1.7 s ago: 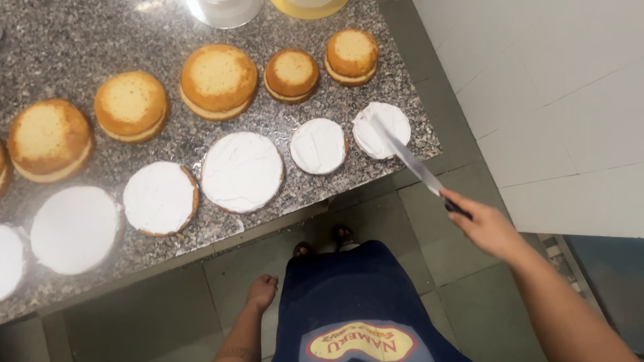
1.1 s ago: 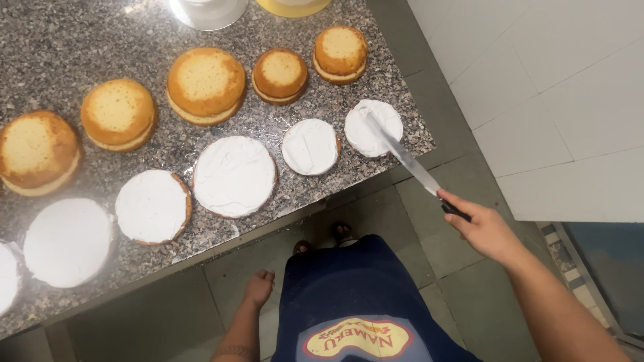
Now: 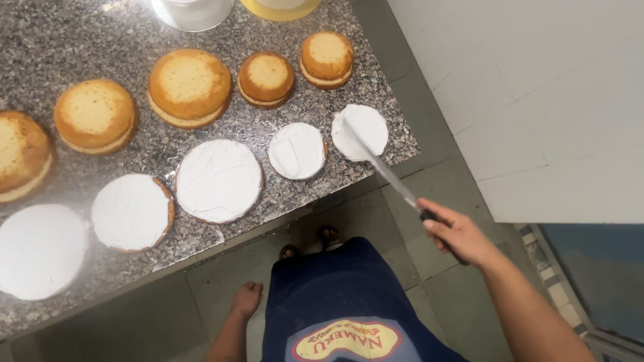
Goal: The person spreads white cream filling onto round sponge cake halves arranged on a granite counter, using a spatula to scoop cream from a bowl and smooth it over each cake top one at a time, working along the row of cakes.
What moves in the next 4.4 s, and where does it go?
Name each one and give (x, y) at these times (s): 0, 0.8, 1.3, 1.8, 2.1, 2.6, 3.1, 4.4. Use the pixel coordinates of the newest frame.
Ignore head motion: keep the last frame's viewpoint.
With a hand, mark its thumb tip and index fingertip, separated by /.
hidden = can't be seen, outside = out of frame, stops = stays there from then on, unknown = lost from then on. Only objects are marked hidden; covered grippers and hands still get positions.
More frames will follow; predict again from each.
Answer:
long metal spatula with black handle: (401, 188) (410, 80) (385, 101) (398, 79) (394, 100) (396, 102) (424, 181) (275, 172)
left hand: (260, 283)/(260, 290) (261, 300)/(265, 307) (263, 304)/(268, 311) (256, 309)/(261, 313) (257, 308)/(262, 315) (248, 306)/(253, 312) (238, 292)/(237, 292) outside
right hand: (427, 226)/(420, 203) (460, 74)/(435, 67) (423, 75)/(405, 78) (432, 55)/(422, 57) (435, 74)/(416, 78) (463, 90)/(435, 80) (419, 231)/(431, 205) (291, 233)/(290, 210)

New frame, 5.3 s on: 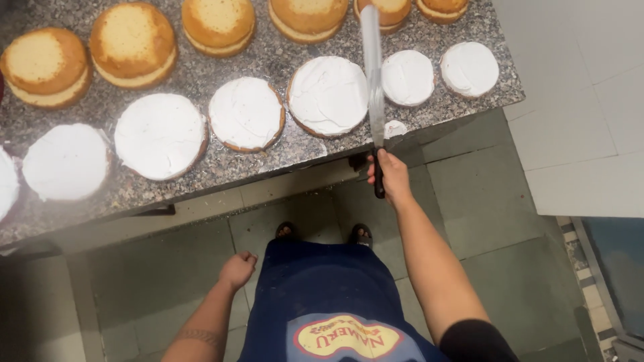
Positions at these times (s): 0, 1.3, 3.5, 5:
long metal spatula with black handle: (375, 106) (412, 206) hidden (495, 138)
left hand: (256, 258)/(254, 263) (268, 262)/(266, 267) (250, 318)/(251, 318) (271, 279)/(271, 286)
right hand: (384, 155)/(372, 162) (438, 239)/(428, 250) unknown

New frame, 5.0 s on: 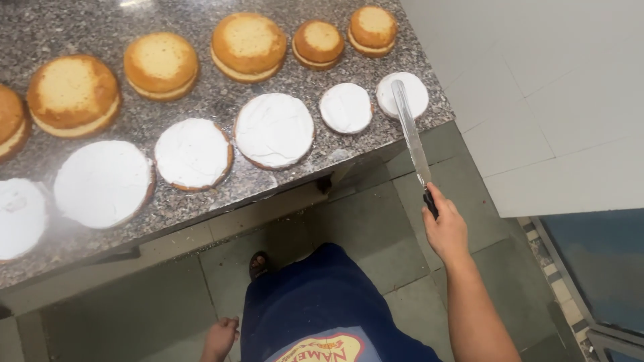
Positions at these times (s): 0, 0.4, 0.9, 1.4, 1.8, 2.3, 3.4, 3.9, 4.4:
long metal spatula with black handle: (416, 149) (445, 149) (440, 154) (374, 165) (351, 184) (230, 185) (92, 254) (108, 235) (28, 273)
left hand: (236, 317)/(238, 325) (247, 313)/(248, 319) (277, 330)/(275, 338) (269, 340)/(268, 343) outside outside outside outside outside
right hand: (423, 209)/(429, 183) (456, 204)/(459, 180) (466, 205)/(462, 181) (404, 219)/(399, 194) (366, 244)/(367, 217) (262, 244)/(261, 213) (121, 318)/(114, 289) (137, 299)/(129, 270) (75, 317)/(69, 287)

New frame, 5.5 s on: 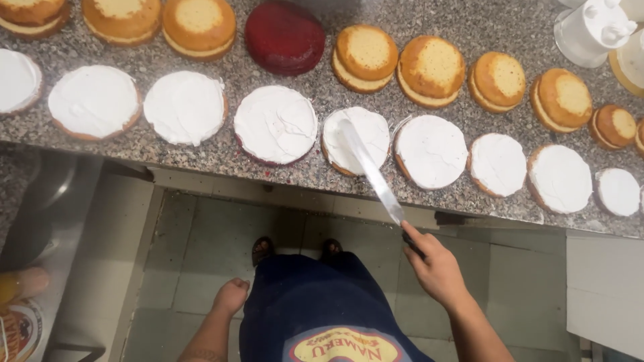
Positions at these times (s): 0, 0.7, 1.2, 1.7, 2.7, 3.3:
long metal spatula with black handle: (380, 186) (442, 140) (443, 99) (394, 94) (411, 94) (450, 141)
left hand: (248, 283)/(246, 287) (251, 291)/(250, 294) (246, 303)/(247, 309) (243, 304)/(245, 311) (237, 309)/(240, 316) (230, 307)/(230, 311)
right hand: (405, 252)/(402, 223) (479, 191)/(485, 167) (502, 97)/(463, 93) (447, 72)/(421, 77) (450, 77)/(435, 77) (501, 146)/(480, 128)

